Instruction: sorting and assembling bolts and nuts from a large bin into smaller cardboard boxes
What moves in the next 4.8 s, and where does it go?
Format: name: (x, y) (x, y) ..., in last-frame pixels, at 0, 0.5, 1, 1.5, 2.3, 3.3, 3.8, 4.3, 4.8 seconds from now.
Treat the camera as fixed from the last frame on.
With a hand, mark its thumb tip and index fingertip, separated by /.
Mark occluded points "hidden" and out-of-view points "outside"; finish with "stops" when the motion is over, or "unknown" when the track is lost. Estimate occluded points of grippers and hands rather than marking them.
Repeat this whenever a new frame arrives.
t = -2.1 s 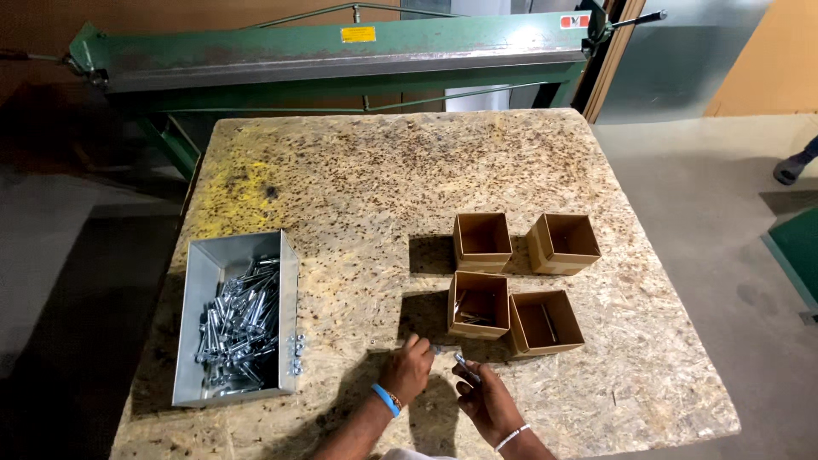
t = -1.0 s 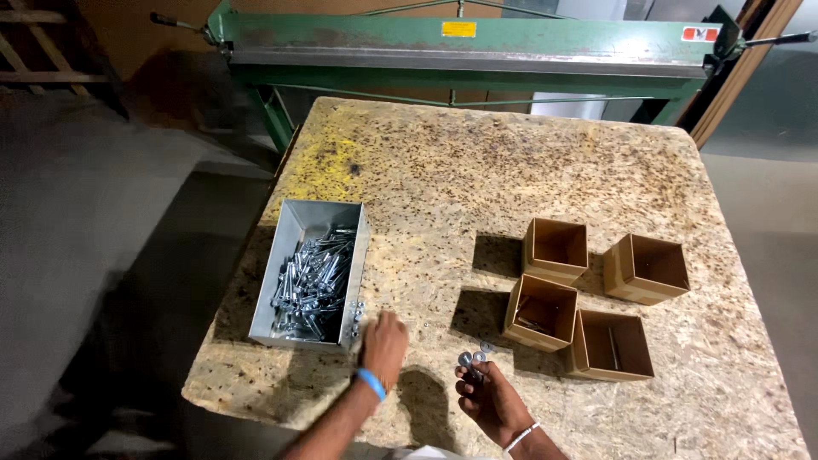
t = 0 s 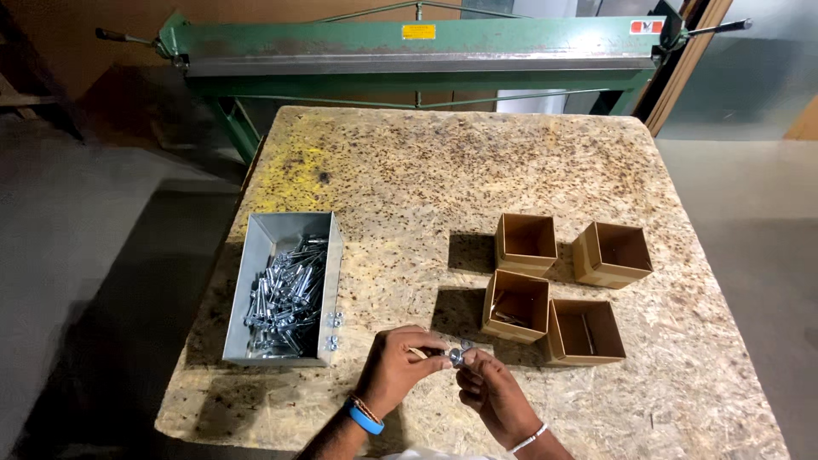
steel anchor bolt: (464, 360) (466, 363) (465, 354) (463, 350) (374, 320) hidden hidden hidden hidden
steel anchor sleeve: (588, 335) (588, 335) (588, 335) (588, 335) (588, 335) hidden hidden hidden (611, 338)
left hand: (451, 361)/(449, 346) (457, 365)/(458, 354) (448, 352)/(454, 344) (443, 345)/(445, 347) (341, 327)/(350, 316) (391, 330)/(386, 316) (414, 343)/(411, 330) (517, 309)/(511, 315) (509, 315)/(509, 320)
right hand: (466, 360)/(470, 370) (469, 360)/(472, 373) (468, 353)/(470, 364) (466, 349)/(468, 358) (439, 338)/(420, 352) (572, 328)/(569, 329) (577, 335)/(572, 337) (580, 331)/(580, 335) (622, 348)/(627, 341)

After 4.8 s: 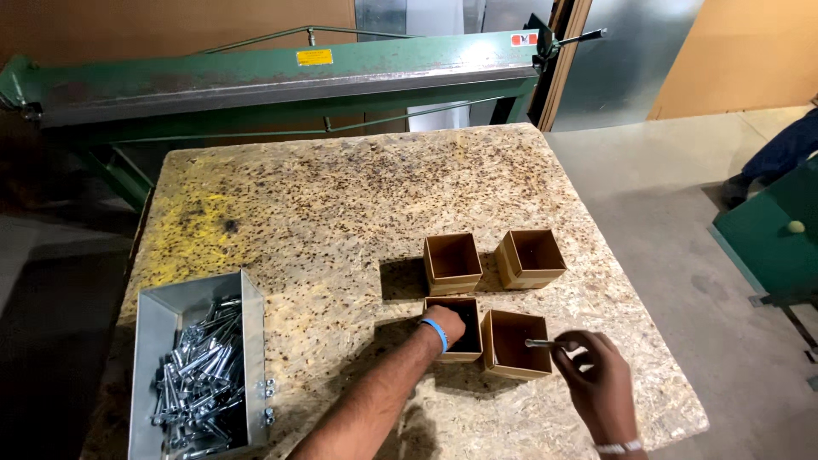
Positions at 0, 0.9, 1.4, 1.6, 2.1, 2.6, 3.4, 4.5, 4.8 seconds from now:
steel anchor sleeve: (541, 344) (437, 390) (449, 404) (453, 409) (464, 421) (428, 408) (457, 407) hidden hidden
steel anchor bolt: hidden (379, 397) (414, 442) (420, 428) (458, 417) (421, 406) (452, 404) (431, 427) (425, 426)
steel washer: (405, 394) (405, 394) (405, 394) (405, 394) (400, 386) (405, 406) (446, 398) (426, 425) (422, 423)
left hand: (450, 330)/(450, 335) (399, 397)/(398, 389) (423, 454)/(416, 433) (398, 392)/(396, 392) (402, 393)/(400, 386) (398, 410)/(405, 400) (283, 367)/(284, 367) (418, 436)/(422, 424) (416, 446)/(417, 421)
right hand: (551, 354)/(554, 345) (446, 389)/(440, 392) (421, 408)/(400, 424) (425, 424)/(426, 427) (454, 407)/(455, 415) (418, 396)/(421, 407) (453, 397)/(458, 409) (435, 418)/(442, 429) (432, 415)/(442, 426)

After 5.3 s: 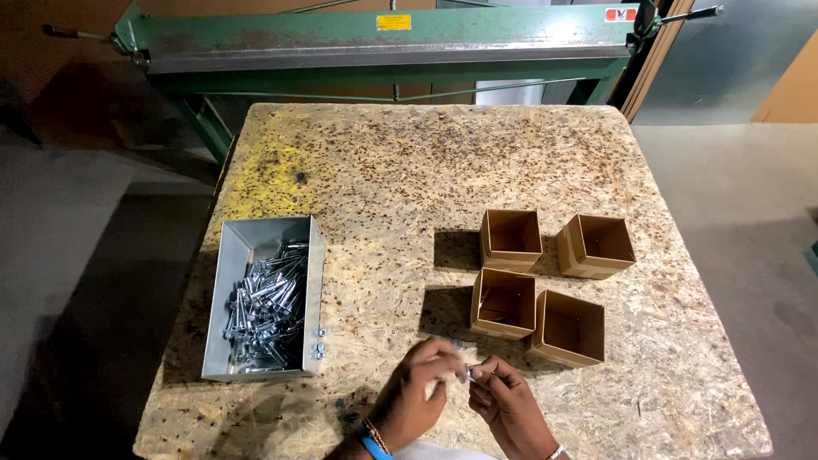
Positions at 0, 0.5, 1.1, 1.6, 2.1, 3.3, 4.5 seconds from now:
steel anchor bolt: (472, 374) (465, 372) (443, 376) (307, 288) hidden hidden hidden
steel anchor sleeve: hidden hidden hidden hidden hidden (620, 323) (485, 364)
left hand: (452, 378)/(461, 368) (457, 368)/(450, 374) (431, 373)/(424, 381) (286, 309)/(287, 302) (298, 339)/(296, 324) (490, 311)/(489, 302) (428, 345)/(413, 321)
right hand: (475, 371)/(481, 382) (470, 371)/(474, 380) (446, 365)/(453, 382) (492, 322)/(479, 318) (585, 320)/(583, 312) (634, 334)/(620, 346) (484, 365)/(476, 362)

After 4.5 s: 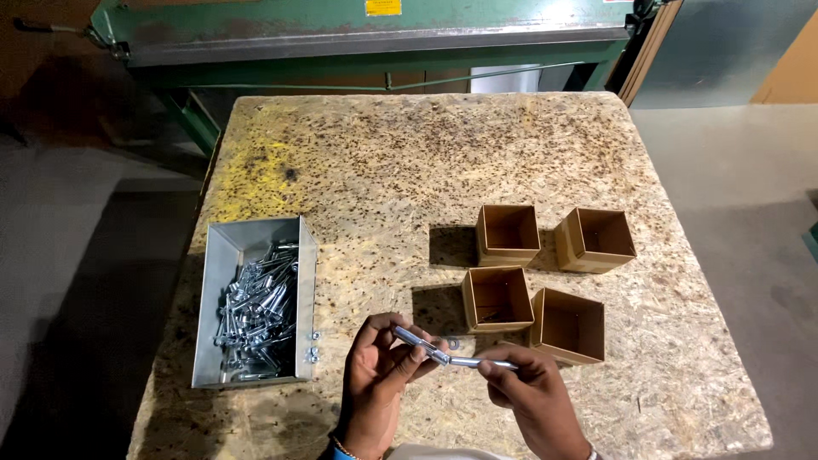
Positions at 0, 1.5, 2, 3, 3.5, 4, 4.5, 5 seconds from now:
steel anchor sleeve: (483, 364) (516, 364) (464, 357) hidden hidden hidden hidden hidden
steel anchor bolt: (419, 344) (513, 359) (460, 353) (459, 349) (457, 355) (455, 359) (453, 352) (451, 337)
steel hex nut: (313, 336) (313, 336) (313, 336) (397, 348) (450, 355) (447, 361) (443, 351) (443, 338)
left hand: (423, 350)/(408, 325) (433, 339)/(435, 326) (445, 351)/(460, 340) (362, 322)/(369, 322) (449, 357)/(453, 347) (441, 364)/(448, 354) (435, 363)/(448, 338) (425, 337)/(432, 334)
right hand: (482, 366)/(474, 362) (520, 357)/(516, 361) (467, 351)/(471, 364) (463, 347)/(462, 357) (465, 353)/(468, 364) (458, 353)/(467, 367) (459, 349)/(469, 362) (457, 333)/(468, 345)

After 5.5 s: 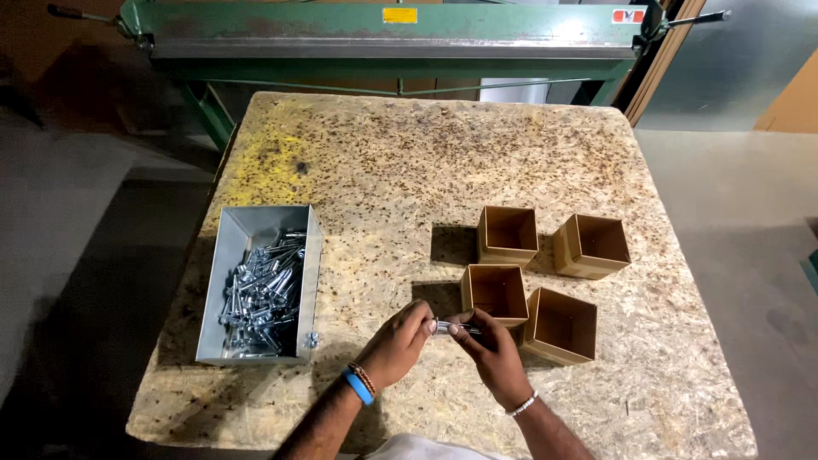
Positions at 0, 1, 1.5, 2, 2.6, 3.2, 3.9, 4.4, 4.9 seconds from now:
steel anchor sleeve: (447, 327) (434, 321) (454, 316) (501, 291) (489, 301) (479, 311) (458, 324) (442, 333) hidden
steel anchor bolt: (444, 327) (431, 321) (450, 315) (498, 288) (504, 290) (475, 310) (477, 306) (439, 332) (345, 315)
steel hex nut: (433, 326) (437, 317) (438, 313) (487, 284) (475, 296) (464, 307) hidden hidden hidden
left hand: (432, 321)/(425, 331) (415, 314)/(414, 336) (391, 300)/(394, 310) (316, 275)/(313, 260) (297, 279)/(307, 280) (364, 307)/(367, 309) (347, 296)/(348, 293) (417, 345)/(416, 329) (329, 307)/(335, 314)
right hand: (449, 331)/(448, 324) (440, 325)/(441, 321) (455, 313)/(453, 316) (507, 292)/(503, 291) (515, 298)/(513, 293) (483, 316)/(480, 310) (485, 309)/(480, 308) (447, 336)/(448, 326) (452, 323)/(459, 292)

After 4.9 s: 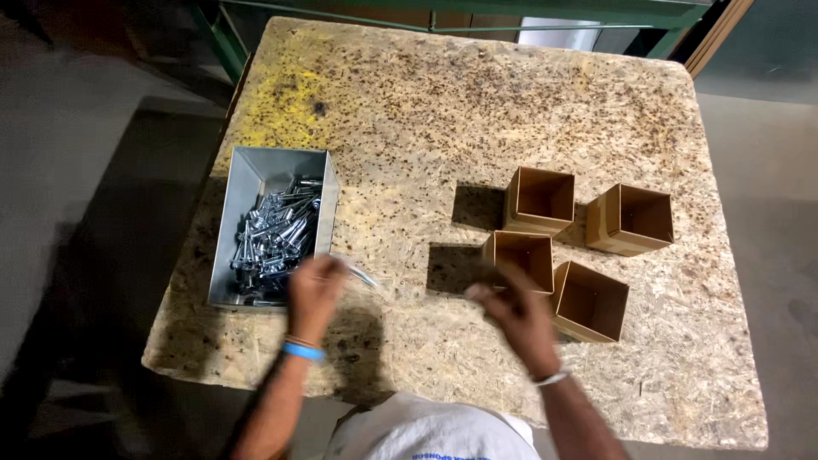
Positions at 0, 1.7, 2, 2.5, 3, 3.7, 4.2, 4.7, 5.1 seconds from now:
left hand: (344, 265)/(349, 272) (367, 186)/(334, 115) (368, 244)/(344, 214) (370, 243)/(346, 205) (371, 250)/(351, 208) (368, 254)/(346, 217) (378, 266)/(357, 236) (399, 273)/(385, 252) (465, 279)/(466, 266)
right hand: (473, 295)/(484, 263) (604, 199)/(668, 152) (552, 258)/(601, 226) (571, 267)/(594, 245) (582, 279)/(581, 290) (576, 286)/(580, 287) (572, 283)/(571, 280) (567, 292)/(570, 293) (559, 291)/(567, 294)

